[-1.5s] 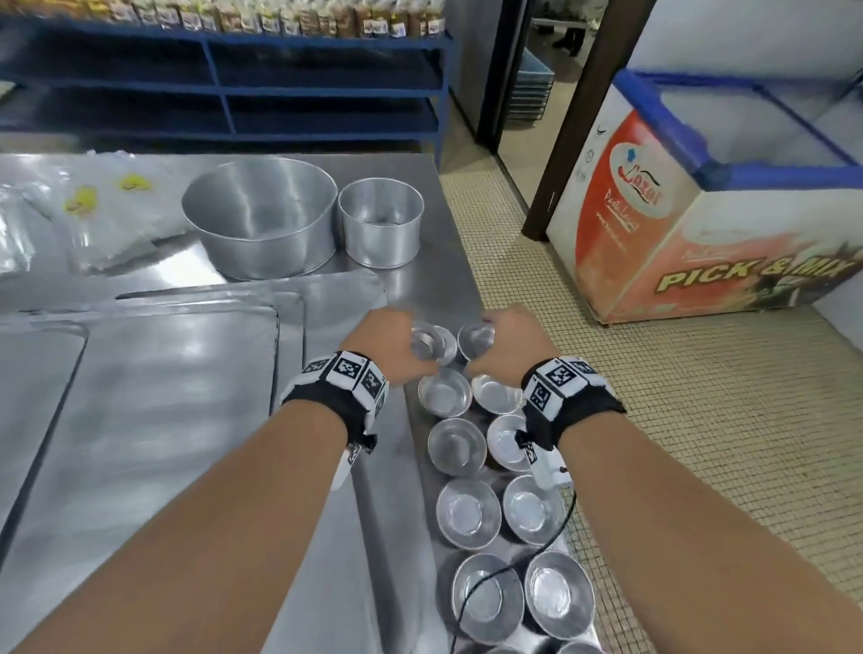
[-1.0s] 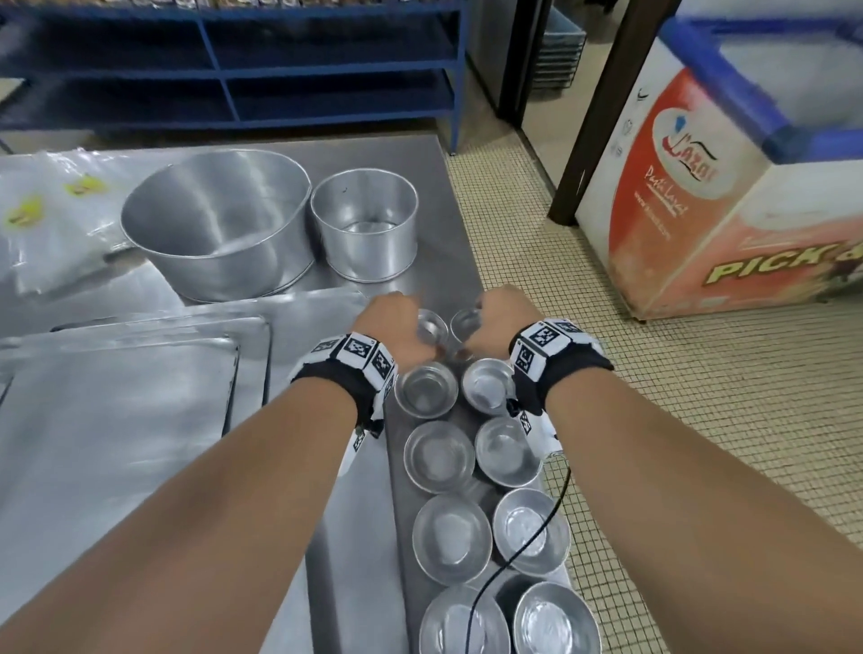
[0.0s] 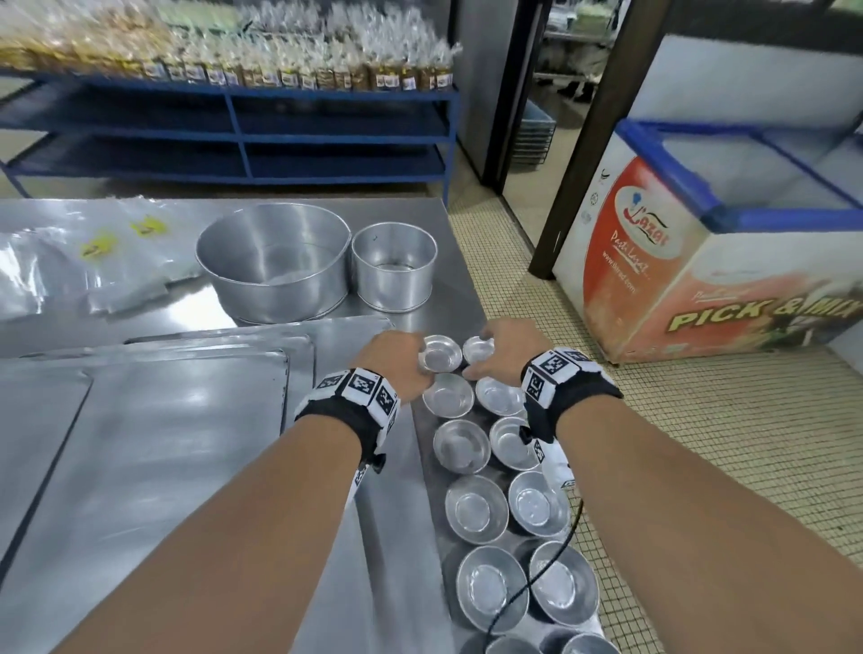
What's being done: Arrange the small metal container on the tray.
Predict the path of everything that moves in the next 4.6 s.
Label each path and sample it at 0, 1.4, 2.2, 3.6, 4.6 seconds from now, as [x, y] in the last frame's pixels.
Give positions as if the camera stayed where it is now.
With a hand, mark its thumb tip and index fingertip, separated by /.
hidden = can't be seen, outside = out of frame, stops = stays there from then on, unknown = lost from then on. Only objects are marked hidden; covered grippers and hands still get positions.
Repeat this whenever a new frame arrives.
left hand: [430, 375]/[421, 354] outside unknown
right hand: [464, 375]/[487, 344] outside unknown

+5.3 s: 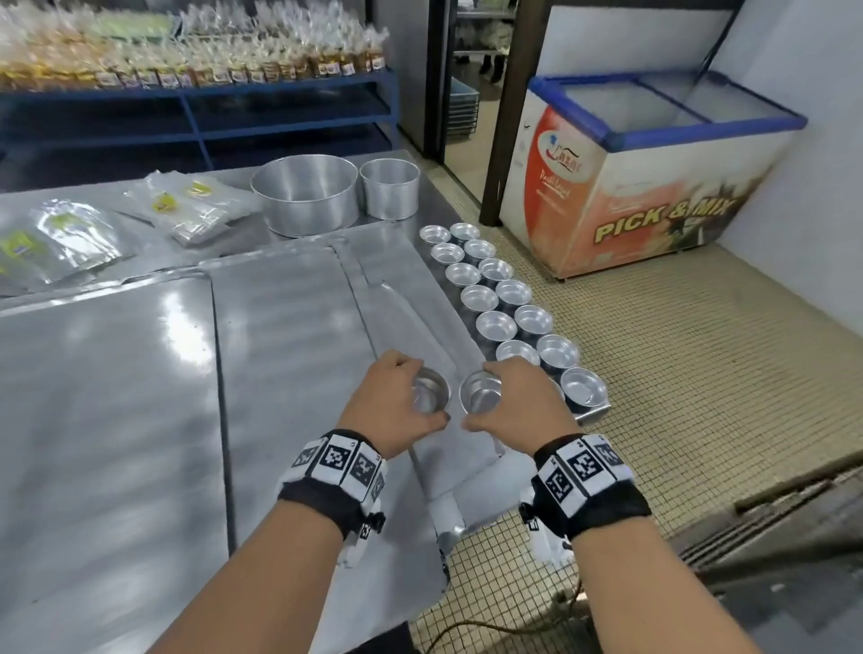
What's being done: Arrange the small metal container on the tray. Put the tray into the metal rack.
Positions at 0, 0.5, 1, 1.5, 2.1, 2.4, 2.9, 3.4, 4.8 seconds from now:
small round metal tin: [427, 391] [439, 297] [448, 232] [435, 202] [433, 211] [431, 216] [423, 218] stops
small round metal tin: [481, 392] [483, 305] [479, 238] [459, 202] [445, 214] stops
large flat metal tray: [94, 438] [94, 438] [94, 438] [94, 438] [94, 438] [94, 438] [94, 438] [94, 438] [11, 509]
left hand: [449, 417]/[422, 363] [462, 319]/[439, 296] [464, 246]/[444, 245] [442, 212]/[428, 213] [440, 219]/[426, 217] [434, 222]/[423, 211] [417, 212]/[410, 211] [364, 264]/[361, 255] outside/[84, 618]
right hand: [462, 424]/[483, 368] [468, 326]/[483, 294] [468, 253]/[479, 241] [453, 212]/[463, 202] [444, 215]/[449, 208] [445, 221]/[450, 202] [447, 208]/[453, 200] [402, 255]/[409, 241] [106, 648]/[175, 567]

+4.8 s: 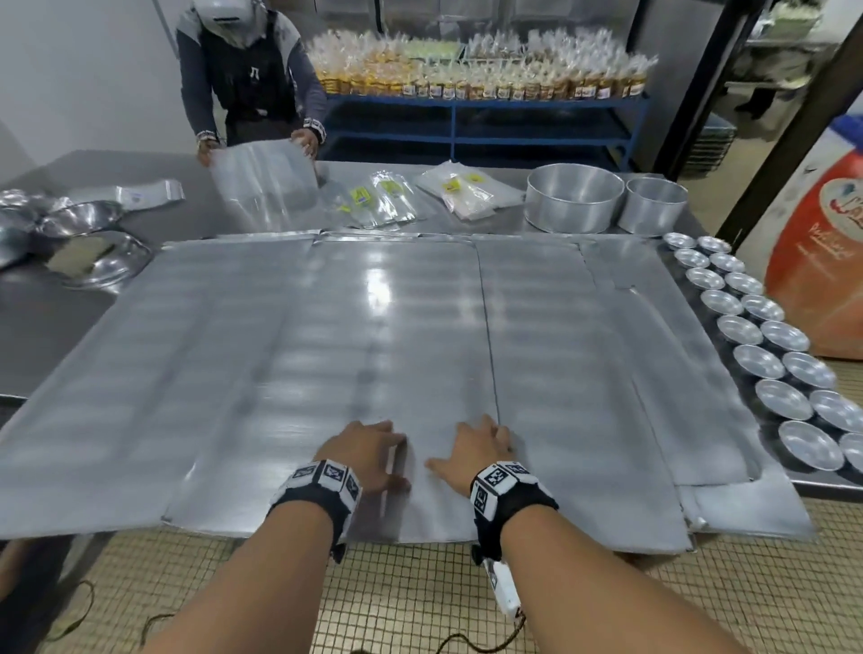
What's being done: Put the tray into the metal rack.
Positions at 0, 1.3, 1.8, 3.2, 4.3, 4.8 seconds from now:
large flat metal tray: [364, 357] [471, 371] [486, 366] [496, 362] [492, 368] [497, 379]
left hand: [413, 484]/[404, 441] [376, 466]/[286, 452] [419, 465]/[349, 450] [432, 441]/[378, 428] [411, 426]/[372, 445] [377, 420]/[346, 430]
right hand: [427, 462]/[461, 437] [528, 485]/[622, 488] [588, 491]/[642, 485] [605, 468]/[659, 462] [598, 452]/[635, 470] [588, 459]/[621, 480]

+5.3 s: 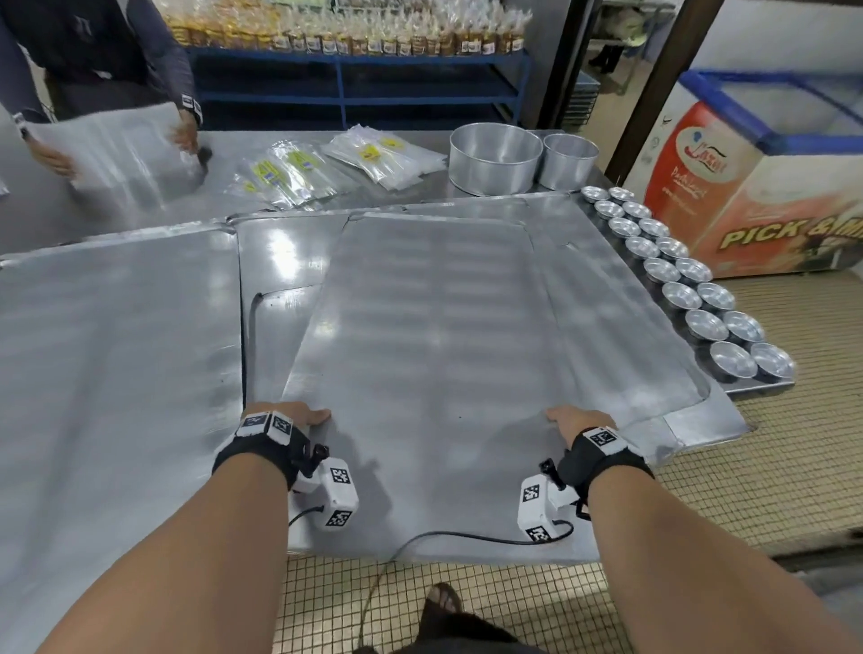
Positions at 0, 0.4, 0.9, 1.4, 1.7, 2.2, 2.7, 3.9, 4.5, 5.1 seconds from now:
large flat metal tray: [438, 351] [430, 347] [395, 378] [524, 499] outside outside outside outside outside outside
left hand: [328, 415]/[291, 425] [319, 400]/[289, 423] [280, 390]/[253, 407] [380, 442]/[347, 442] [454, 527]/[417, 516] outside outside outside/[848, 613] outside outside
right hand: [561, 408]/[577, 415] [541, 411]/[561, 428] [523, 494]/[553, 523] outside outside outside unknown

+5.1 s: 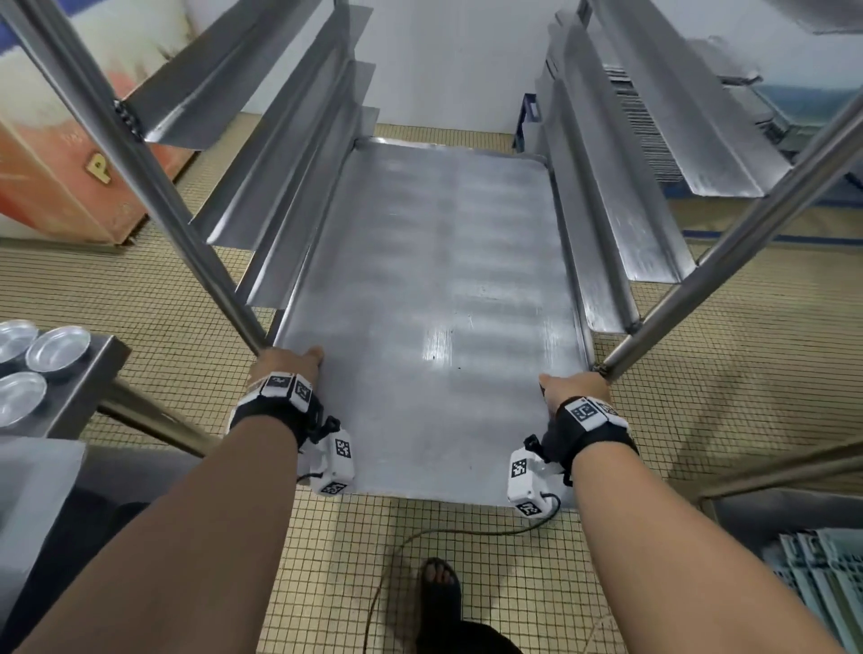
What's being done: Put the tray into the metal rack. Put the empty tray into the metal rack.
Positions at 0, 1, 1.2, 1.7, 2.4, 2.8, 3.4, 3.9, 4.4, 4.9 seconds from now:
large flat metal tray: [442, 290] [433, 286] [437, 257] [446, 211] [439, 237] stops
left hand: [318, 354]/[283, 365] [352, 455]/[360, 390] [358, 420]/[365, 360] [369, 368]/[374, 315] [323, 447]/[330, 390] [6, 636]/[19, 592] outside outside outside unknown
right hand: [545, 379]/[562, 394] [514, 469]/[514, 413] [512, 431]/[513, 381] [511, 370]/[510, 325] [475, 432]/[479, 393] [221, 526]/[228, 508] outside outside outside outside

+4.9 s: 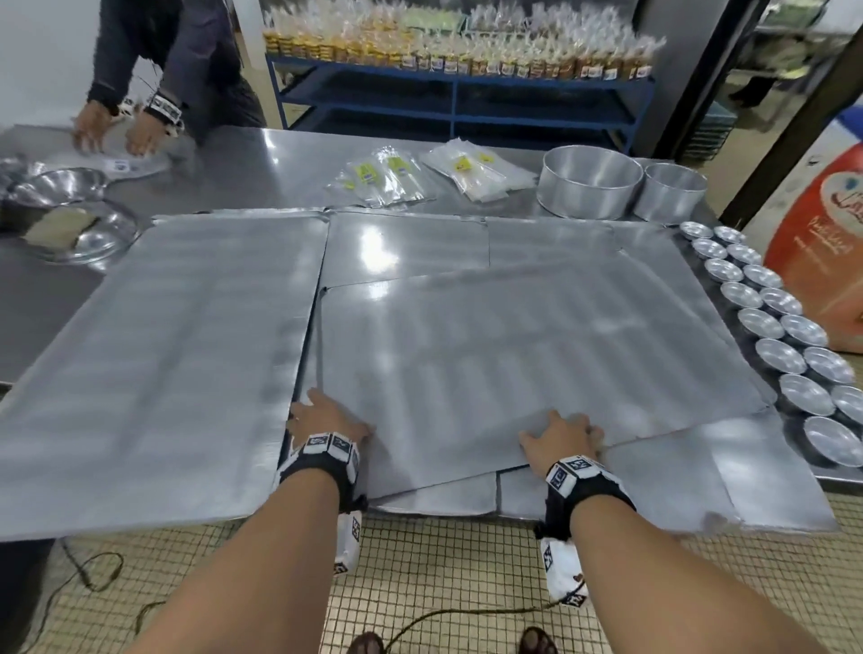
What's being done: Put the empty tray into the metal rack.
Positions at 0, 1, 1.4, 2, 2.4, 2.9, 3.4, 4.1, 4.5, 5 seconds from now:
large flat metal tray: [519, 371] [516, 421] [530, 484] [522, 488] [491, 447] [500, 439] [462, 436] [355, 501] [277, 501] [169, 443]
left hand: [373, 429]/[316, 401] [401, 519]/[342, 518] [426, 609]/[356, 613] [392, 538]/[343, 537] [373, 438]/[340, 391] unknown
right hand: [529, 437]/[548, 424] [527, 494]/[559, 488] [550, 558]/[595, 533] [549, 586]/[606, 583] [560, 580]/[574, 592] [543, 593]/[569, 615] [568, 555]/[574, 554] [486, 567]/[501, 573] [419, 536]/[443, 531] [298, 482]/[329, 476]

